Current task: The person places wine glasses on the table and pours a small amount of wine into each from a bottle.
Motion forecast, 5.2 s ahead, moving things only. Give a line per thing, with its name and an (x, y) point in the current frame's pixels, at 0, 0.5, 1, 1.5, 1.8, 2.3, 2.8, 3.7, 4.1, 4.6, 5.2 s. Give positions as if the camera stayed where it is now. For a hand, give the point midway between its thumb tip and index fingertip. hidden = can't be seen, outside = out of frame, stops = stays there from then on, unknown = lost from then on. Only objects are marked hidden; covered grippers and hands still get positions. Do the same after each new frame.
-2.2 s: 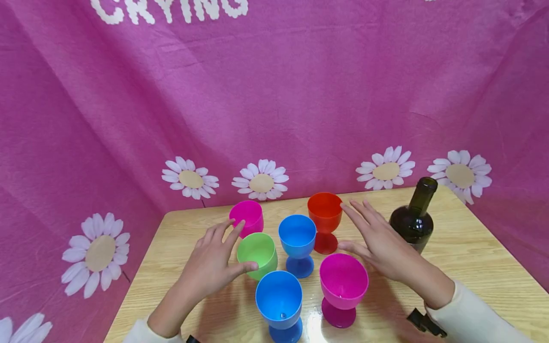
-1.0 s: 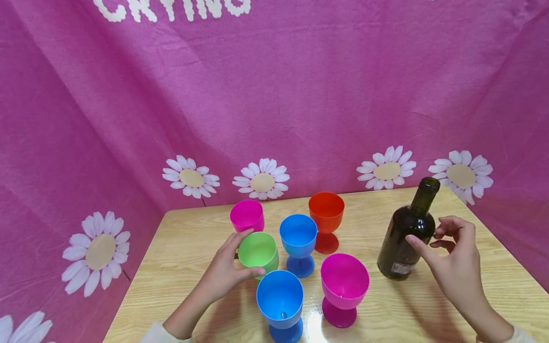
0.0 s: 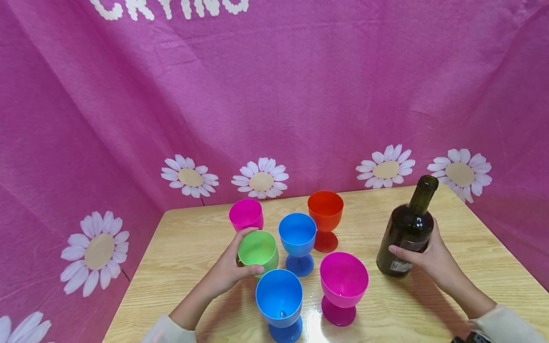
dark green glass wine bottle: (407, 232) (407, 232) (404, 229) (396, 221) (384, 218) (364, 213) (346, 216) (345, 221) (344, 221) stops
right hand: (403, 224) (401, 224) (397, 221) (387, 216) (376, 215) (359, 214) (345, 217) (338, 219) (336, 220) (334, 220) (331, 221)

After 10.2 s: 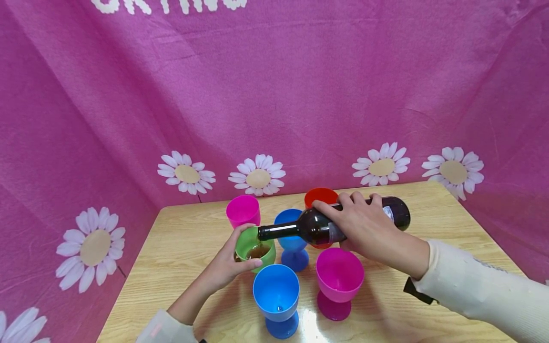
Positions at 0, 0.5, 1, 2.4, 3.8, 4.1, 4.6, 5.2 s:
dark green glass wine bottle: (337, 221) (337, 222) (337, 222) (347, 217) (372, 222) stops
left hand: (264, 237) (264, 238) (264, 238) (264, 238) (264, 238) (264, 237) (264, 237) (251, 233)
right hand: (325, 223) (325, 223) (327, 224) (345, 218) (367, 215) stops

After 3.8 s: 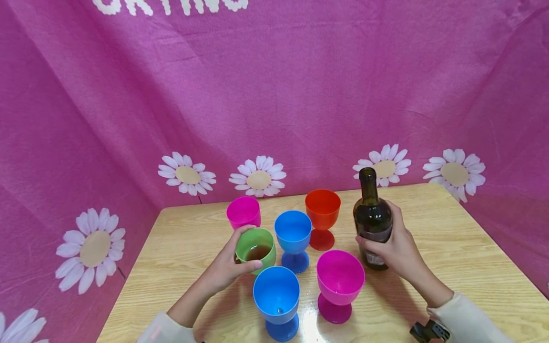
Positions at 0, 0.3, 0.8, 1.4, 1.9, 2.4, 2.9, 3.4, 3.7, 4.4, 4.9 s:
dark green glass wine bottle: (373, 224) (373, 225) (373, 227) (374, 226) (372, 226) (372, 226) (370, 225) (372, 225) (372, 225) (367, 220) (360, 205)
left hand: (264, 239) (264, 239) (265, 238) (251, 234) (246, 205) (254, 205) stops
right hand: (369, 216) (369, 217) (369, 220) (370, 220) (369, 220) (368, 221) (367, 222) (369, 220) (368, 220) (362, 216) (356, 202)

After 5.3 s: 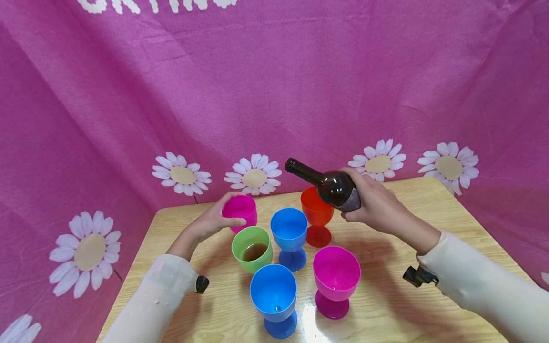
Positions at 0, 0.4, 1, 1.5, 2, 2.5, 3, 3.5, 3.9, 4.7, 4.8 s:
dark green glass wine bottle: (341, 192) (332, 189) (321, 187) (318, 187) (316, 189) (315, 190) stops
right hand: (339, 193) (332, 190) (317, 187) (312, 188) (308, 191) (307, 195) stops

